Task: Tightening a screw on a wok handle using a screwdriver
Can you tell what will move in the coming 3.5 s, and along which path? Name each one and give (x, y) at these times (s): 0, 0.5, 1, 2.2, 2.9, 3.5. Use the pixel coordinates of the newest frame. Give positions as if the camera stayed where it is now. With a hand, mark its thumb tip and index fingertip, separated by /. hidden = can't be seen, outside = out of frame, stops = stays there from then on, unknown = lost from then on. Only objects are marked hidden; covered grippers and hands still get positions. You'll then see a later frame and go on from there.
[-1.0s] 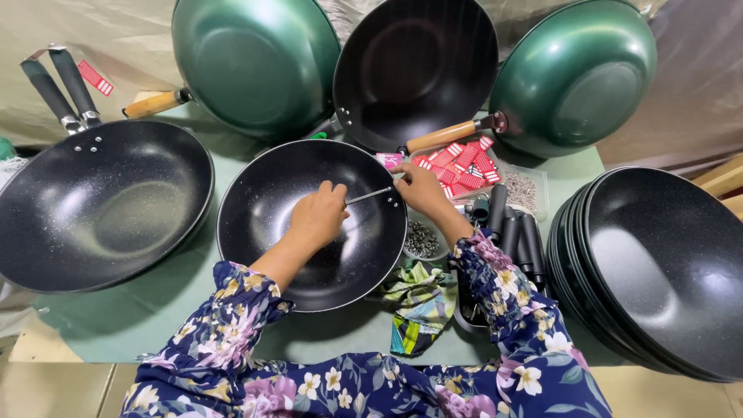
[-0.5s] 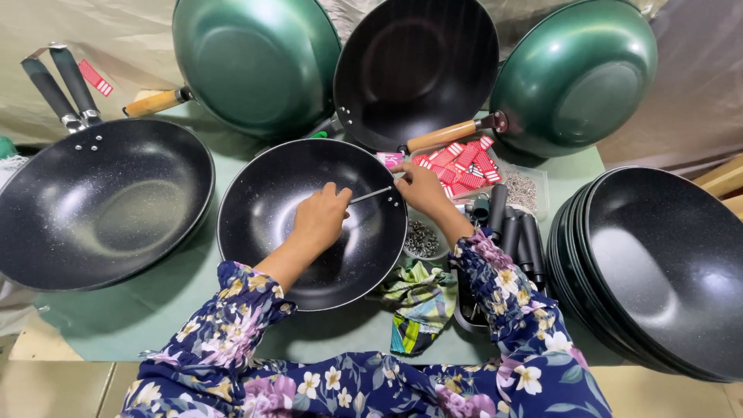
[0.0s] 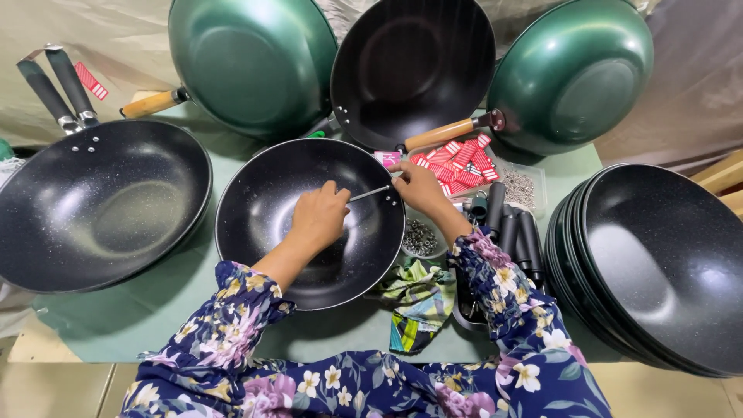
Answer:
yellow-handled screwdriver: (346, 200) (346, 199) (346, 192) (470, 226) (470, 230) (474, 233)
left hand: (345, 211)/(341, 201) (347, 209)/(343, 202) (351, 205)/(344, 194) (478, 238)/(466, 213) (468, 241)/(459, 220) (466, 235)/(465, 218)
right hand: (396, 180)/(388, 169) (396, 180)/(388, 168) (400, 178)/(395, 163) (462, 210)/(468, 205) (463, 210)/(469, 202) (503, 212)/(506, 204)

